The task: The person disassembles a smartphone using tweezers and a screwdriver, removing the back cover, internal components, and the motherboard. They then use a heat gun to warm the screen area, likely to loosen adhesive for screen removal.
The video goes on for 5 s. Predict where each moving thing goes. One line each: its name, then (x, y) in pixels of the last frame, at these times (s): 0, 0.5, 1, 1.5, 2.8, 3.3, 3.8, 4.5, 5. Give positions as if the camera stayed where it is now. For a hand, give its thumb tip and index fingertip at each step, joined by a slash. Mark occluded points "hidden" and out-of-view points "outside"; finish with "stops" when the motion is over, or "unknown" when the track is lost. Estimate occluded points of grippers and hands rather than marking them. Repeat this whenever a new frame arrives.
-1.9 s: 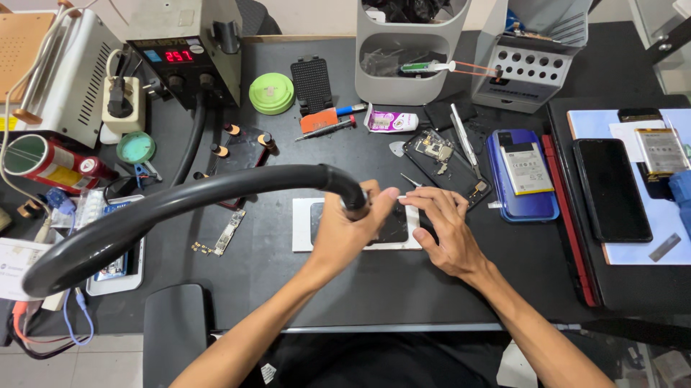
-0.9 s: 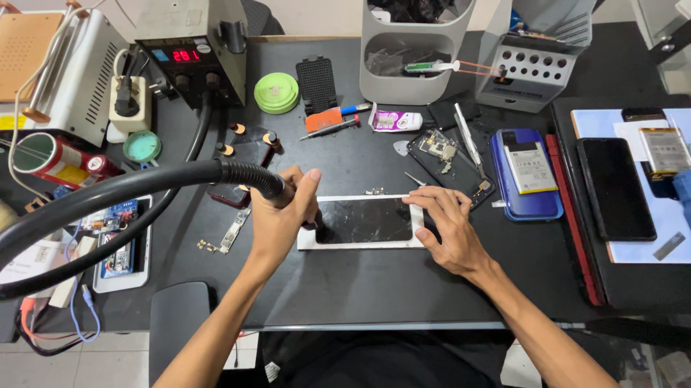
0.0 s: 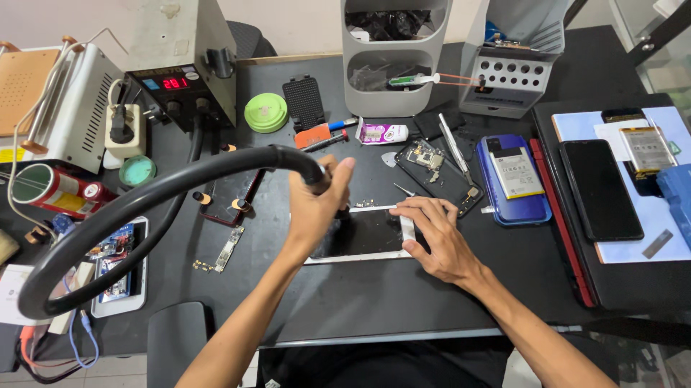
black hot air gun handpiece with hose: (322, 184) (355, 178) (297, 188) (282, 206) (376, 218) (337, 225) (280, 229) (281, 193) (326, 182)
left hand: (350, 162)/(336, 192) (387, 157)/(370, 191) (328, 162)/(314, 194) (315, 182)/(303, 215) (411, 201)/(393, 231) (371, 207)/(352, 237) (312, 205)/(304, 237) (309, 167)/(299, 199) (357, 161)/(339, 192)
right hand: (400, 244)/(396, 213) (405, 246)/(399, 211) (408, 244)/(401, 210) (411, 242)/(404, 209) stops

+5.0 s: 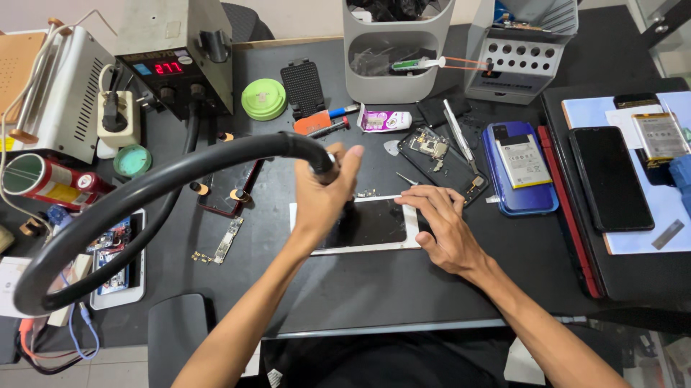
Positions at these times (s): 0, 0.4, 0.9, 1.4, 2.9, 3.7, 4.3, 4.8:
black hot air gun handpiece with hose: (327, 172) (377, 165) (353, 169) (302, 180) (358, 216) (344, 220) (266, 218) (275, 180)
left hand: (359, 150)/(340, 182) (411, 146)/(386, 178) (385, 150)/(364, 181) (331, 155)/(316, 189) (396, 199)/(371, 228) (381, 203)/(366, 233) (301, 193)/(291, 226) (302, 155)/(290, 186)
right hand: (417, 236)/(401, 199) (431, 232)/(410, 195) (434, 232)/(410, 195) (436, 229)/(416, 194) (429, 234)/(412, 196) stops

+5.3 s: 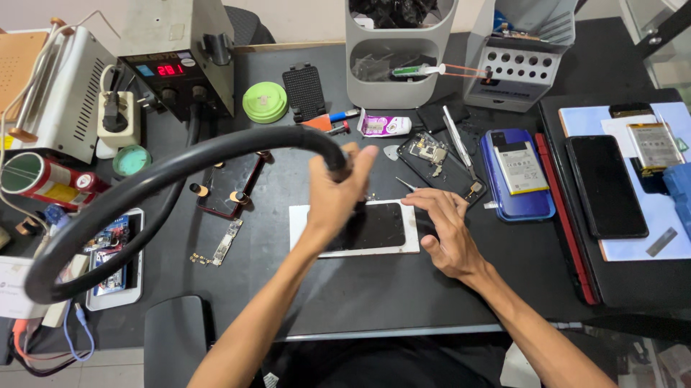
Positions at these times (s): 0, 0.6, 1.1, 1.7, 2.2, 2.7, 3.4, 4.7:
black hot air gun handpiece with hose: (341, 170) (325, 174) (282, 193) (312, 223) (383, 215) (310, 224) (277, 188) (313, 179)
left hand: (372, 152)/(358, 181) (356, 157)/(340, 186) (313, 172)/(301, 206) (347, 207)/(328, 238) (417, 203)/(401, 230) (344, 204)/(328, 236) (306, 163)/(296, 195) (344, 160)/(325, 190)

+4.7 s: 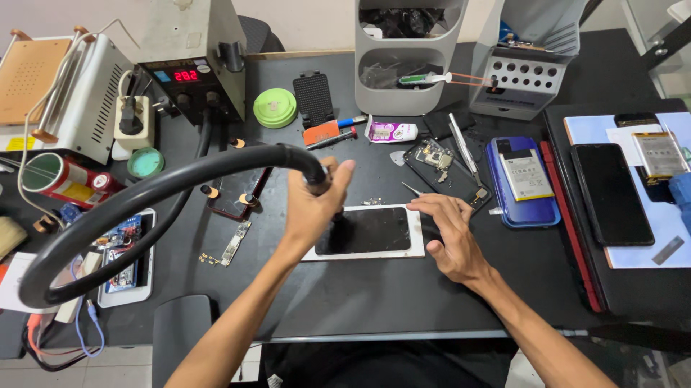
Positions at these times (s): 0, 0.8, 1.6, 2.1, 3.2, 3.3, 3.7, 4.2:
black hot air gun handpiece with hose: (320, 183) (307, 219) (384, 213) (327, 224) (333, 176) (356, 175) (367, 175) (296, 188)
left hand: (351, 165)/(332, 194) (344, 203)/(326, 234) (421, 202)/(398, 230) (363, 208)/(344, 239) (366, 158)/(347, 188) (386, 158)/(366, 187) (399, 159)/(375, 188) (329, 167)/(314, 199)

